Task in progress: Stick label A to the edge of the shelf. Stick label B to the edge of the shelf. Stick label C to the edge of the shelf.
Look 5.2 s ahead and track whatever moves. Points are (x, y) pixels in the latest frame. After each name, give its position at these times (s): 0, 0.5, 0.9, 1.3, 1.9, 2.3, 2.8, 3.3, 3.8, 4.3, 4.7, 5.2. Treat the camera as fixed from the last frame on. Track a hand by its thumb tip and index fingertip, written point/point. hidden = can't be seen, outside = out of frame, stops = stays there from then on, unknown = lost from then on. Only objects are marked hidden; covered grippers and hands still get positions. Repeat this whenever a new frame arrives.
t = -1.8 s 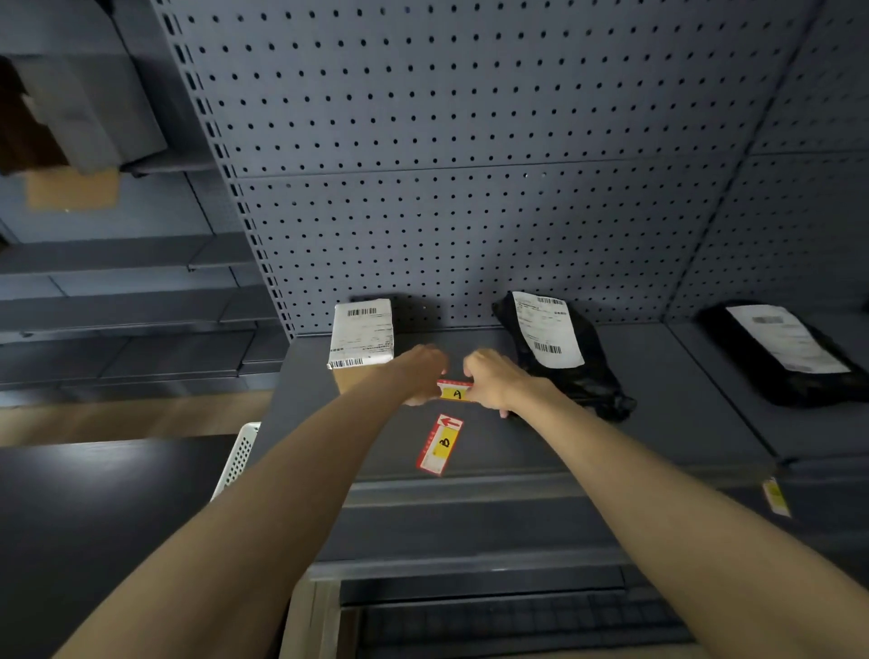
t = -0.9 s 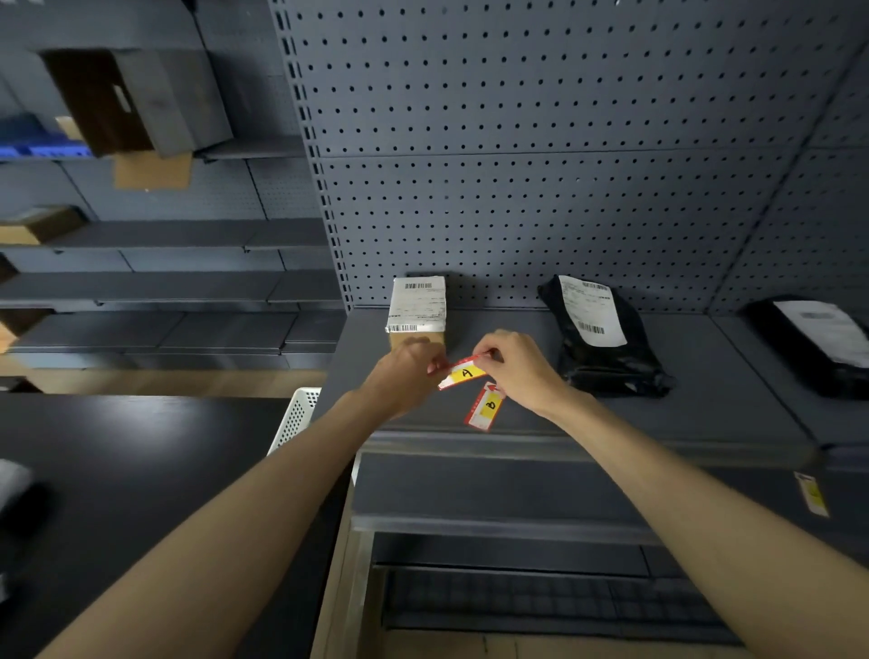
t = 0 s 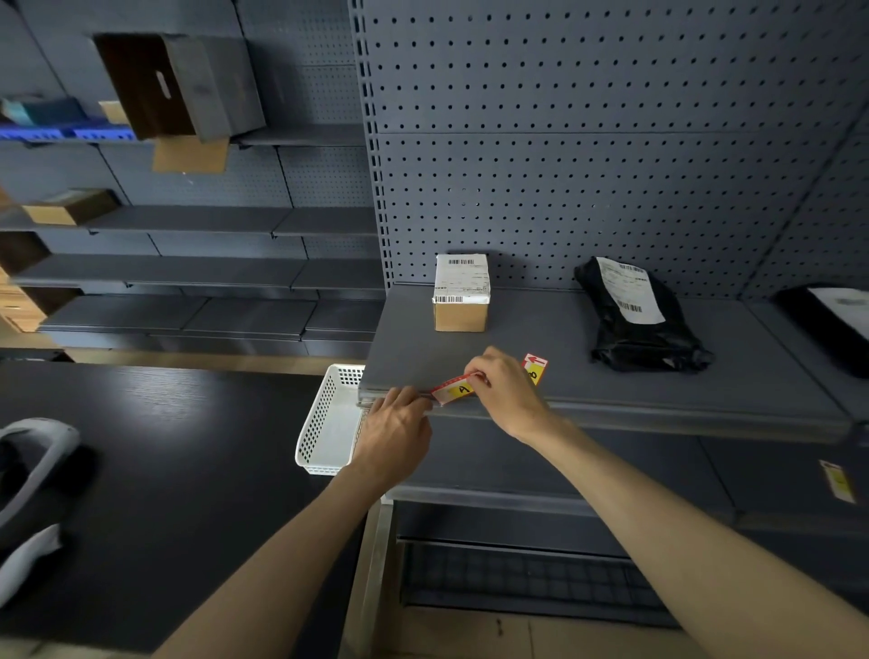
red and yellow label B: (534, 368) (534, 368) (534, 368) (539, 365) (600, 368) (694, 399) (696, 399) (664, 416) (689, 409) stops
left hand: (423, 417)/(434, 404) (422, 407)/(430, 398) (495, 363)/(489, 359) (545, 384)/(508, 355) (604, 368)/(591, 366) (684, 403)/(680, 397) (642, 435)/(645, 420) (646, 434)/(657, 411) (719, 431)/(708, 415) outside outside outside/(825, 471)
right hand: (469, 371)/(467, 380) (467, 376)/(469, 372) (566, 361)/(568, 364) (570, 365)/(571, 360) (611, 354)/(607, 333) (714, 392)/(709, 392) (724, 391)/(714, 390) (683, 395)/(669, 399) (784, 413)/(785, 403) outside outside outside

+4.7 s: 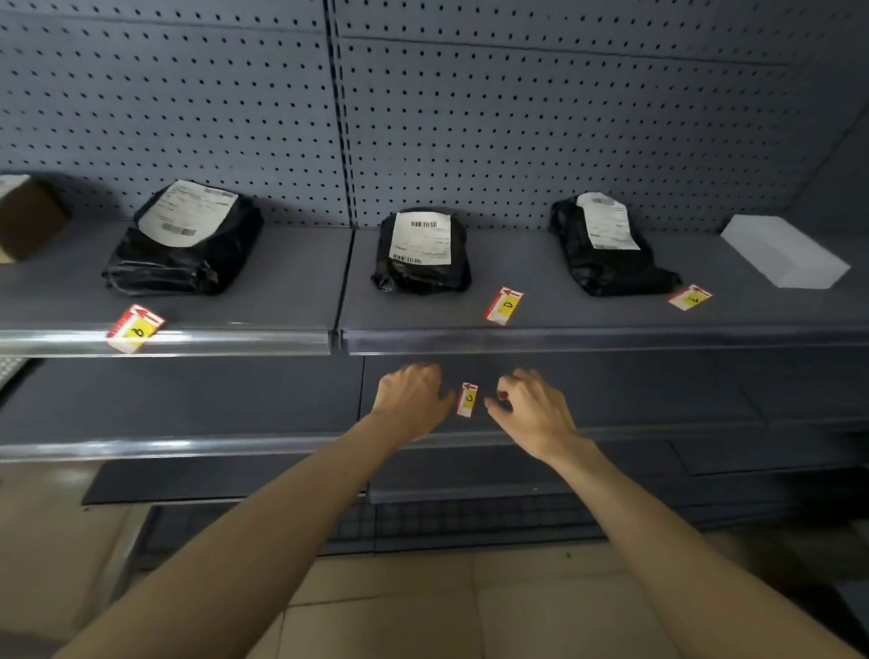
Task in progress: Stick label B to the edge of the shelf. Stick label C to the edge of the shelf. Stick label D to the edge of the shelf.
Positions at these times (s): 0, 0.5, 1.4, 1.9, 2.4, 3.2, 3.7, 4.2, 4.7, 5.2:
red and yellow label C: (467, 399) (471, 395) (491, 415) (463, 303) (430, 321) (416, 334) stops
red and yellow label D: (504, 306) (504, 306) (504, 306) (504, 306) (504, 306) (504, 306) (504, 306) (511, 299) (598, 294) (699, 319)
left hand: (453, 388)/(433, 383) (487, 411)/(452, 390) (482, 417)/(486, 416) (406, 342)/(411, 320) (391, 358)/(397, 337) (389, 349)/(397, 331) (509, 290)/(487, 284) (513, 307)/(481, 287) (590, 295)/(596, 286) (651, 332)/(643, 318)
right hand: (486, 395)/(502, 395) (488, 403)/(495, 396) (503, 417)/(501, 414) (496, 296)/(488, 299) (453, 306)/(448, 315) (432, 313)/(429, 314) (536, 289)/(540, 294) (530, 296)/(531, 285) (615, 287)/(618, 284) (733, 309)/(726, 310)

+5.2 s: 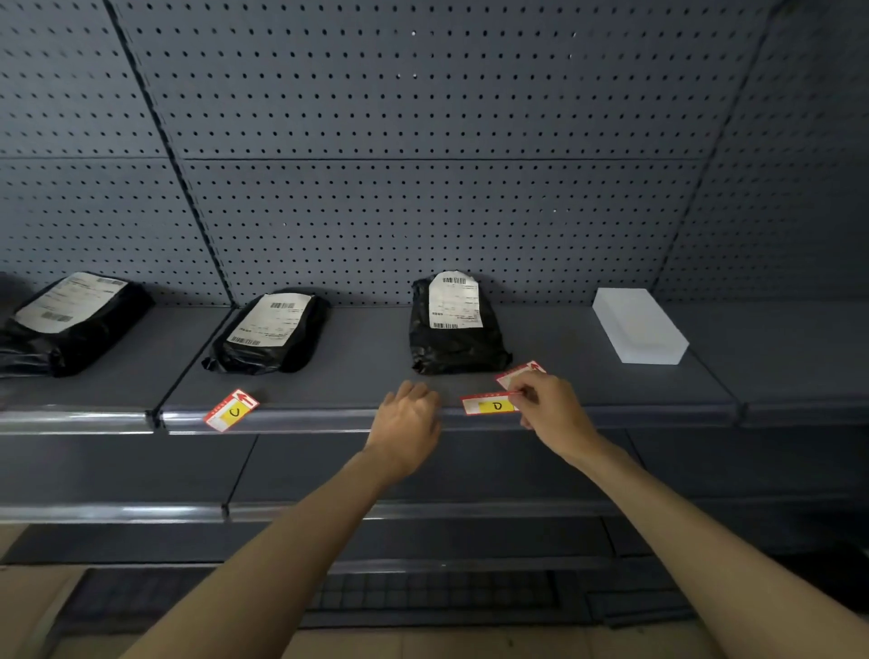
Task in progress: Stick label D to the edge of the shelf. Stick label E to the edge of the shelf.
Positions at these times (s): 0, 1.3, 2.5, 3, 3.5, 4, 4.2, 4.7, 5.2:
red and yellow label D: (490, 404) (455, 400) hidden (459, 408) stops
red and yellow label E: (521, 372) (521, 372) (525, 373) (531, 374) (641, 371) (714, 397) (708, 396) (696, 401) (692, 405)
left hand: (435, 418)/(437, 403) (425, 427)/(428, 409) (521, 367)/(502, 355) (525, 370)/(512, 356) (626, 366)/(616, 368) (669, 417)/(662, 404) stops
right hand: (513, 395)/(509, 396) (474, 386)/(470, 390) (539, 368)/(538, 361) (541, 374)/(540, 359) (658, 361)/(650, 362) (738, 388)/(732, 390) (733, 387)/(726, 388) (718, 389)/(711, 389) (709, 390)/(701, 392)

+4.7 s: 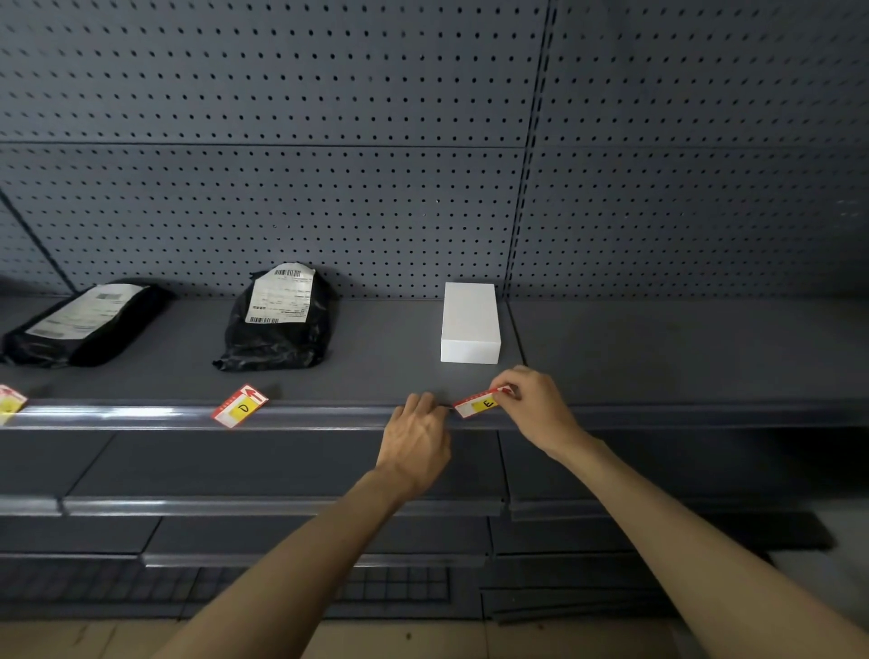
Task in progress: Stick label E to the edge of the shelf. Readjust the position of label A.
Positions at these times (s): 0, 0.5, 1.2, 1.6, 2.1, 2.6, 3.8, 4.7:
left hand: (444, 423)/(451, 403) (441, 421)/(448, 406) (376, 375)/(377, 368) (89, 386)/(83, 385) outside outside outside outside
right hand: (497, 391)/(492, 391) (493, 392)/(488, 393) (456, 361)/(464, 365) (174, 384)/(206, 388) outside outside outside outside

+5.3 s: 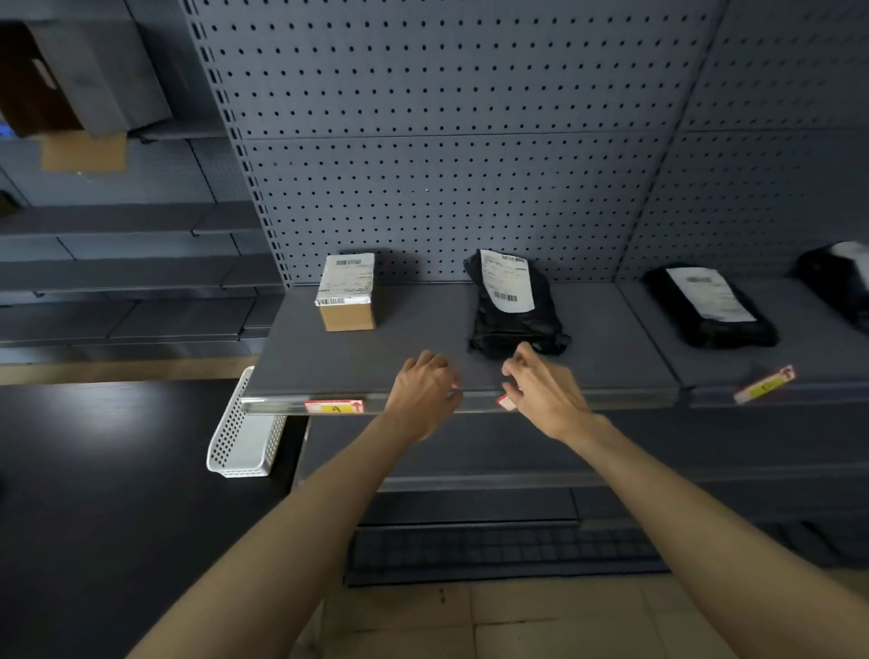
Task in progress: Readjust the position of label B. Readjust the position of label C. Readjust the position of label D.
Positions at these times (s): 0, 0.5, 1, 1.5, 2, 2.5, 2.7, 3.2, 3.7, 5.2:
red and yellow label B: (506, 401) (524, 397) (529, 399) (531, 402) (515, 402) (515, 402) (515, 402) (515, 402) (515, 402) hidden
red and yellow label C: (764, 385) (764, 385) (764, 385) (764, 385) (764, 385) (753, 387) (749, 391) (748, 399) hidden (736, 397)
left hand: (459, 386)/(457, 380) (504, 394)/(504, 385) (498, 414)/(508, 405) (514, 398)/(514, 398) (656, 364)/(645, 363) (746, 387)/(741, 386) (745, 396)/(743, 391) (740, 397)/(745, 397) outside outside
right hand: (509, 378)/(514, 373) (549, 384)/(549, 382) (556, 385)/(556, 389) (560, 389)/(559, 389) (711, 362)/(710, 358) (801, 370)/(794, 367) (799, 372)/(794, 369) (799, 392)/(802, 394) outside outside

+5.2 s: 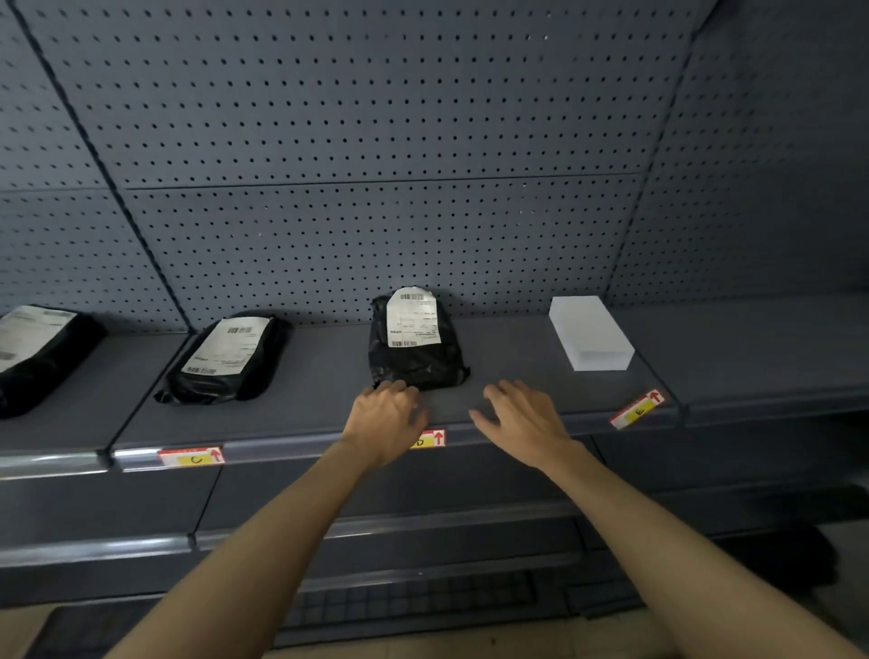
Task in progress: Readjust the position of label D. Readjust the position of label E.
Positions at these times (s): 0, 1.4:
left hand: (423, 408)/(413, 404) (618, 420)/(621, 414)
right hand: (472, 409)/(490, 400) (676, 409)/(670, 401)

